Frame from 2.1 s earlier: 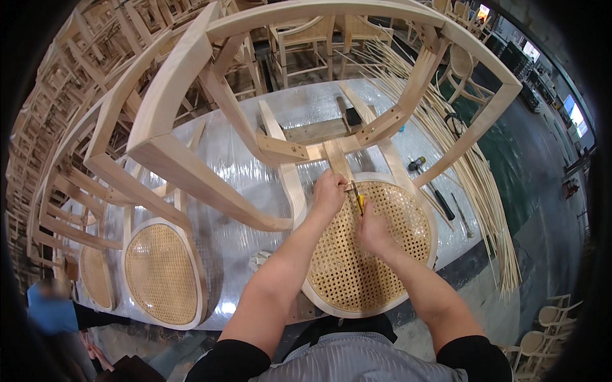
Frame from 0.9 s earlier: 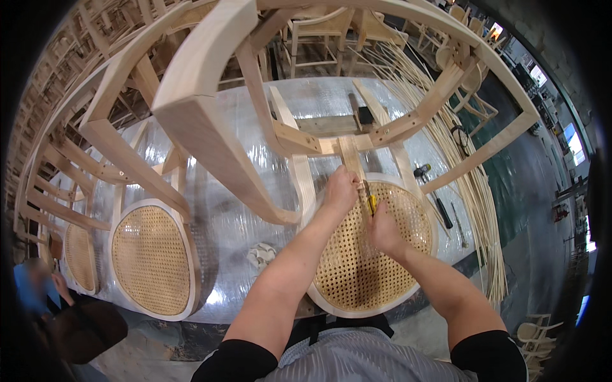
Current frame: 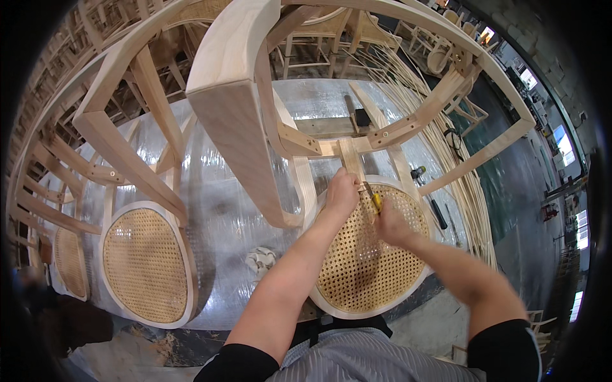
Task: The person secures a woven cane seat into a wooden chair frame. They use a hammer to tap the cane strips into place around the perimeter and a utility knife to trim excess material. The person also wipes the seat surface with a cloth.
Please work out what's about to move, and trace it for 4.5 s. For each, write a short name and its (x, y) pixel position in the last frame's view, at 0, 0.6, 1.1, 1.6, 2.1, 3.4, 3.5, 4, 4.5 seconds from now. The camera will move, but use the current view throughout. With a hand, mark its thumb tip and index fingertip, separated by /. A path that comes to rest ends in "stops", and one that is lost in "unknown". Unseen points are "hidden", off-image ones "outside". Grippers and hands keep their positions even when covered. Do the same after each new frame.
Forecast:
yellow utility knife: (376, 200) (383, 198) (384, 205) (380, 203) (432, 253) (458, 200) (457, 206) stops
small wooden block: (351, 159) (351, 159) (351, 159) (351, 159) (357, 166) (449, 194) (451, 194) (450, 199) (450, 199)
thin cane strip: (363, 184) (372, 181) (377, 180) (383, 179) (388, 179) (388, 179) (388, 179) (388, 179) (380, 176)
left hand: (362, 183)/(362, 183) (365, 183)/(366, 183) (366, 180)/(366, 181) (365, 188)/(365, 187) (349, 165)/(340, 159) (451, 199)/(437, 185) (453, 204)/(442, 192) (392, 267)/(386, 263) (396, 226)/(394, 207)
right hand: (378, 220)/(384, 214) (383, 219)/(390, 209) (381, 220)/(389, 209) (381, 223)/(389, 210) (422, 263)/(426, 257) (452, 207)/(453, 196) (457, 207)/(458, 199) (431, 215)/(429, 210) (388, 185)/(383, 177)

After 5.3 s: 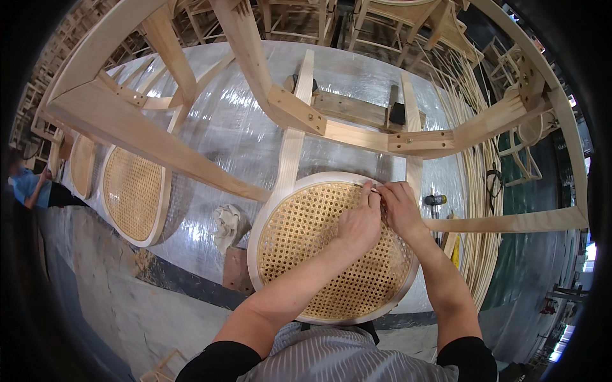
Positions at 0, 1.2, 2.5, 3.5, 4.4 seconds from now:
mallet with black handle: (435, 209) (435, 209) (435, 209) (435, 209) (450, 242)
left hand: (372, 218)/(369, 198) (368, 221)/(365, 198) (365, 181)/(341, 180) (357, 168)/(337, 172) (342, 145)/(341, 161)
right hand: (386, 203)/(379, 186) (386, 201)/(378, 188) (383, 196)/(386, 194) (430, 281)/(430, 278) (444, 259)/(444, 260)

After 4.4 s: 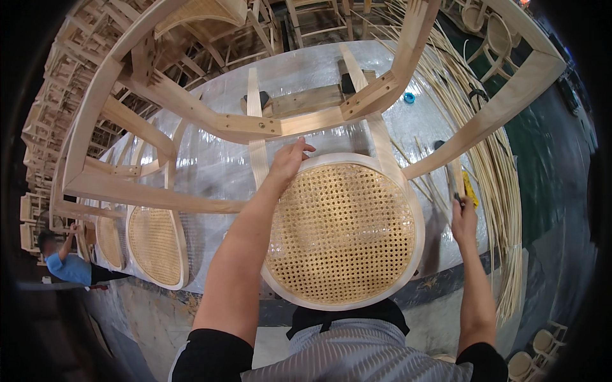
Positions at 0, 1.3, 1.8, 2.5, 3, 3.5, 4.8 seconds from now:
mallet with black handle: (451, 181) (329, 187) (356, 195) (452, 218) (412, 160) stops
left hand: (306, 135)/(315, 150) (313, 136)/(325, 150) (315, 136)/(324, 150) (312, 143)/(317, 152) (309, 143)/(315, 150) (309, 141)/(315, 147) (233, 238)/(225, 233)
right hand: (458, 202)/(460, 203) (358, 217)/(362, 213) (381, 229)/(380, 222) (442, 242)/(445, 238) (444, 196)/(446, 189) (373, 167)/(367, 161) (350, 164)/(357, 160)

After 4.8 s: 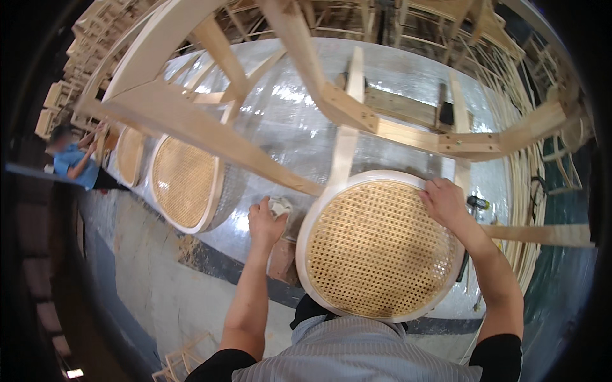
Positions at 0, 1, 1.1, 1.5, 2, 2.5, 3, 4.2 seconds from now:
white cloth: (279, 207) (392, 191) (406, 195) (412, 199) (425, 210) (375, 205) (264, 212) (450, 194)
thin cane strip: hidden (419, 189) (424, 191) (427, 195) (434, 197) (426, 192) (421, 186) (443, 189)
left hand: (277, 207)/(269, 198) (386, 177)/(392, 172) (401, 176)/(408, 174) (411, 184)/(420, 180) (418, 201)/(422, 182) (362, 193)/(372, 178) (258, 211)/(261, 200) (449, 195)/(450, 189)
right hand: (422, 193)/(430, 192) (426, 198)/(434, 199) (427, 200)/(435, 200) (426, 200)/(435, 201) (431, 199)/(438, 200) (431, 199)/(438, 201) (427, 195)/(435, 197) (499, 254)/(507, 249)

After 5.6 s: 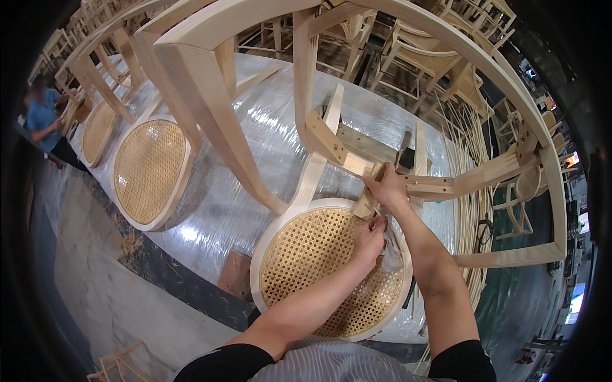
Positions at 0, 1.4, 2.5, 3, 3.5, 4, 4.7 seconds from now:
yellow utility knife: (451, 289) (451, 289) (436, 310) (363, 247) (390, 223) stops
small wooden block: (370, 196) (395, 192) (395, 192) (395, 192) (395, 192) (374, 208) (359, 216)
white cloth: (390, 250) hidden (351, 217) (371, 197) (364, 198) hidden hidden
left hand: (383, 217)/(386, 220) (370, 244)/(378, 211) (357, 208)/(366, 210) (377, 207)/(377, 211) (368, 205)/(371, 213) (358, 189)/(376, 199) (366, 217)/(366, 197)
right hand: (364, 177)/(388, 163) (384, 223)/(382, 216) (428, 307)/(430, 304) (352, 259)/(362, 247) (381, 222)/(383, 224) (378, 221)/(381, 227) (385, 219)/(377, 226)

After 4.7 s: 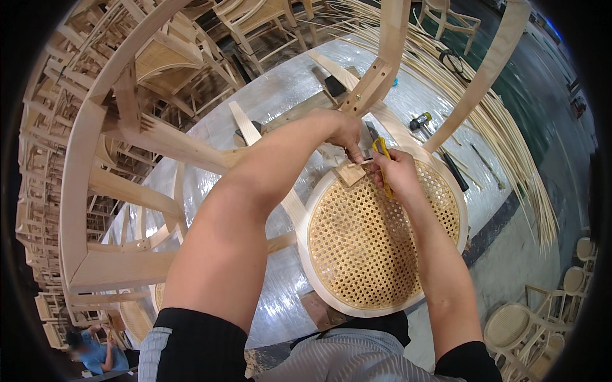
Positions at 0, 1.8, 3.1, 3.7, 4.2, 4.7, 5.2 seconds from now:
yellow utility knife: (382, 151) (367, 192) (369, 191) (367, 195) (365, 207) (478, 188) (462, 149)
thin cane strip: (364, 162) (365, 167) (367, 167) (367, 168) (367, 166) (358, 168) (351, 176)
left hand: (359, 167)/(341, 152) (364, 175)/(355, 147) (365, 176)/(357, 150) (365, 176)/(358, 152) (366, 177)/(357, 151) (355, 174)/(352, 150) (351, 180)/(334, 158)
right hand: (374, 150)/(375, 162) (370, 209)/(377, 201) (371, 216)/(377, 204) (372, 215)/(377, 204) (375, 223)/(376, 206) (474, 196)/(480, 183) (444, 167)/(441, 159)

